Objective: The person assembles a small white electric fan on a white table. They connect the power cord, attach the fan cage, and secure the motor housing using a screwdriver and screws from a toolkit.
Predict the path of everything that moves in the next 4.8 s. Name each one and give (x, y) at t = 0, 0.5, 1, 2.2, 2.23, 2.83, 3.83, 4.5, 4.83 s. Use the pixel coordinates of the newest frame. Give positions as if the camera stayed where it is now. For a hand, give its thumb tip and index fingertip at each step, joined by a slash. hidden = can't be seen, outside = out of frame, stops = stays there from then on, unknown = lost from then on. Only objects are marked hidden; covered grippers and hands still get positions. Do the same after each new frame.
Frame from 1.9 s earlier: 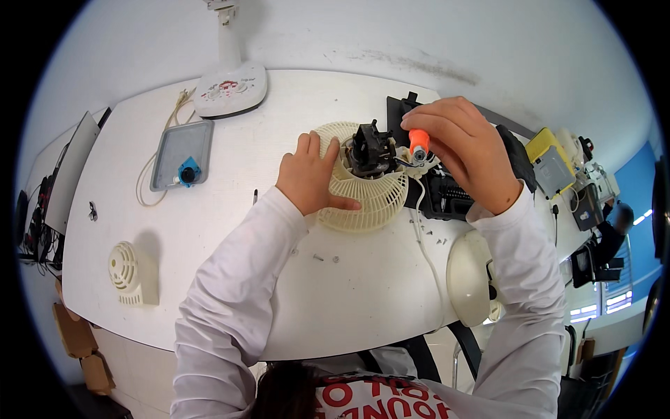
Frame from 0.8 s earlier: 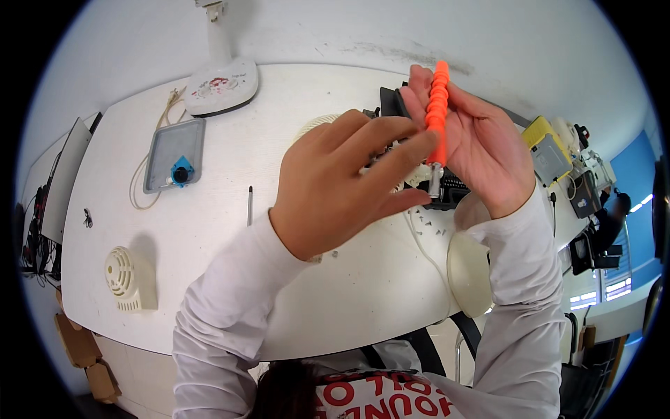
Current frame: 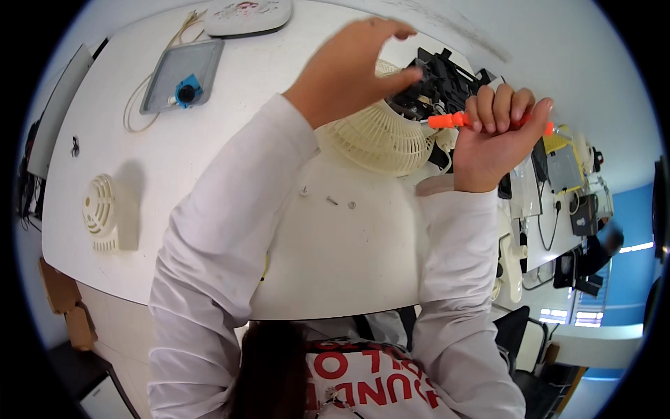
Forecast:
orange flexible screwdriver shaft: (488, 123) (473, 98) (472, 95) (467, 95) (467, 95) (464, 96) (467, 94) (461, 90) (462, 91)
left hand: (415, 76)/(412, 31) (401, 121)/(398, 78) (403, 120)/(398, 81) (402, 120)/(388, 71) (402, 119)/(388, 71) (401, 119)/(386, 73) (403, 125)/(393, 68) (389, 118)/(392, 66) (469, 84)/(470, 48)
right hand: (549, 96)/(517, 115) (522, 67)/(496, 95) (507, 56)/(494, 88) (490, 58)/(486, 94) (490, 58)/(485, 94) (487, 63)/(478, 94) (466, 85)/(467, 82) (445, 85)/(463, 89) (445, 88)/(460, 91)

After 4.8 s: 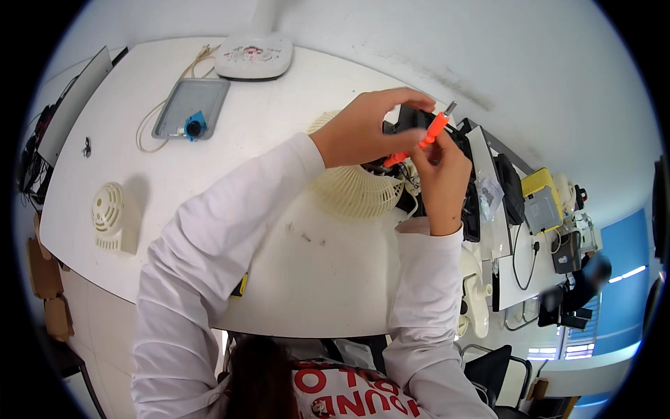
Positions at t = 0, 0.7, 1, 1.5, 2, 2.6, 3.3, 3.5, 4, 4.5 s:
left hand: (422, 137)/(430, 102) (444, 108)/(447, 120) (445, 111)/(449, 120) (440, 113)/(438, 120) (409, 161)/(409, 151) (414, 160)/(411, 150) (392, 134)/(402, 124) (411, 152)/(419, 135) (411, 150)/(416, 97) (371, 170)/(372, 120)
right hand: (407, 140)/(422, 141) (401, 137)/(415, 137) (461, 127)/(474, 93) (433, 120)/(448, 90) (439, 112)/(455, 86) (450, 113)/(460, 93) (453, 106)/(462, 90) (455, 102)/(466, 90) (452, 92)/(460, 78) (458, 93)/(464, 81)

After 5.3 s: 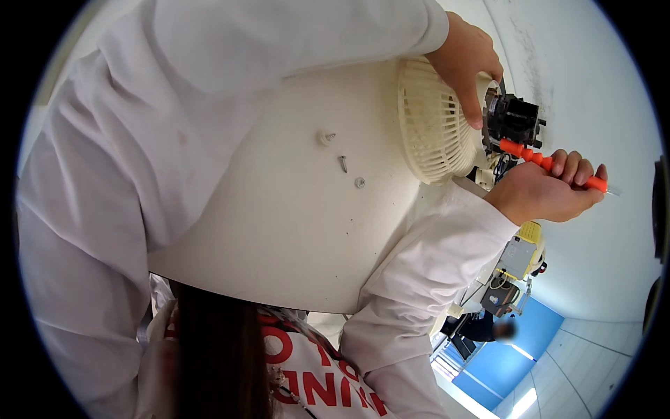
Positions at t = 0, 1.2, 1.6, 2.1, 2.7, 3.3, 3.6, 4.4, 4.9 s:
orange flexible screwdriver shaft: (550, 164) (552, 166) (554, 167) (553, 171) (554, 173) (556, 169) (554, 171) (559, 175) (556, 179)
left hand: (471, 127)/(490, 78) (474, 126)/(482, 83) (469, 122)/(483, 78) (471, 129)/(487, 78) (472, 131)/(489, 79) (539, 157)/(549, 146) (538, 172)/(542, 154) (541, 175)/(540, 158) (541, 179)/(541, 163)
right hand: (601, 193)/(599, 163) (607, 209)/(590, 166) (596, 185)/(590, 163) (578, 178)/(571, 168) (572, 167)/(570, 180) (566, 155)/(564, 179) (564, 155)/(561, 179) (616, 246)/(610, 175) (614, 230)/(601, 187)

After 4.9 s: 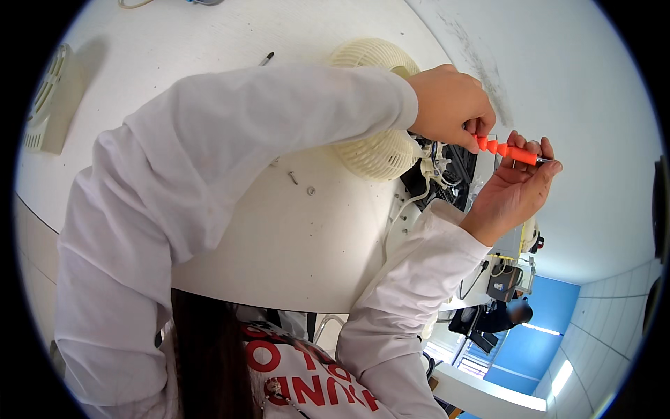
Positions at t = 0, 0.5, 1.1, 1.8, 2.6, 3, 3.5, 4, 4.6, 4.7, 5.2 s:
orange flexible screwdriver shaft: (490, 146) (488, 144) (491, 142) (492, 136) (485, 140) (483, 131) (484, 141) (486, 133) (466, 148) (464, 153) (515, 205)
white fan cage with black motor: (383, 128) (383, 128) (383, 128) (383, 128) (387, 121) (383, 121) (383, 120) (389, 124) (389, 113) (382, 111) (374, 111)
left hand: (474, 150)/(473, 137) (476, 152)/(474, 140) (475, 152)/(474, 139) (477, 148)/(479, 134) (400, 126)/(419, 77) (397, 120)/(412, 81) (394, 117)/(410, 72) (399, 121)/(408, 80) (389, 125)/(408, 76) (384, 122)/(404, 78) (364, 111)/(403, 70)
right hand: (563, 169)/(542, 137) (559, 152)/(537, 137) (546, 155)/(535, 144) (550, 132)/(534, 129) (558, 150)/(512, 144) (561, 138)/(510, 139) (552, 160)/(512, 155) (559, 135)/(512, 134) (531, 162)/(505, 156) (517, 171)/(497, 166) (546, 216)/(543, 199)

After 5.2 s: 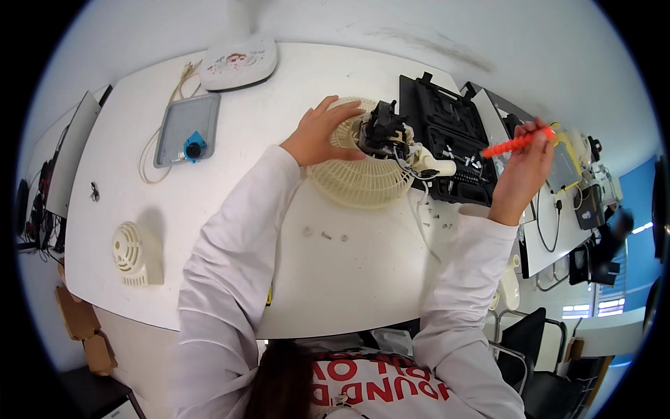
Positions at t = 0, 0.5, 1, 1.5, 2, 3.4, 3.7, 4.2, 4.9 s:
orange flexible screwdriver shaft: (515, 144) (488, 169) (464, 172) (464, 180) stops
left hand: (355, 159)/(360, 110) (331, 132)/(336, 99) (344, 132)/(332, 131) (346, 164)/(360, 139) (349, 166)/(367, 151) (356, 173)/(370, 154) (353, 180)/(368, 164) (347, 179)/(359, 168) (339, 217)/(353, 207)
right hand: (543, 133)/(532, 119) (488, 173)/(491, 164) (452, 195)/(459, 182) (423, 205)/(436, 182) (384, 217)/(404, 178) (404, 204)/(376, 205) (404, 206)/(381, 204) (407, 208)/(383, 204) (410, 212)/(389, 211)

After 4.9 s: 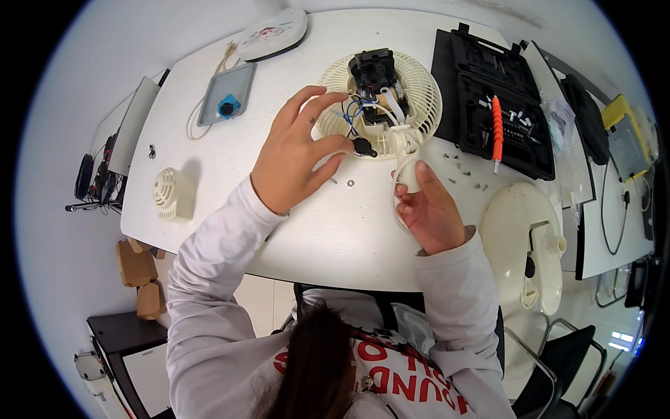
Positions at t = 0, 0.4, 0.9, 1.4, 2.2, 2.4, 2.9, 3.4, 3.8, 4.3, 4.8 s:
left hand: (335, 158)/(346, 147) (356, 155)/(352, 141) (347, 131)/(348, 122) (371, 120)/(390, 68) (362, 113)/(386, 69) stops
right hand: (423, 160)/(404, 160) (404, 166)/(395, 168) (406, 115)/(410, 114) (393, 120)/(403, 117) (396, 124)/(401, 118) (395, 117)/(399, 117) (397, 112)/(398, 114) (398, 111)/(400, 106) (405, 115)/(407, 113) (400, 106)/(402, 105) (380, 112)/(388, 103)

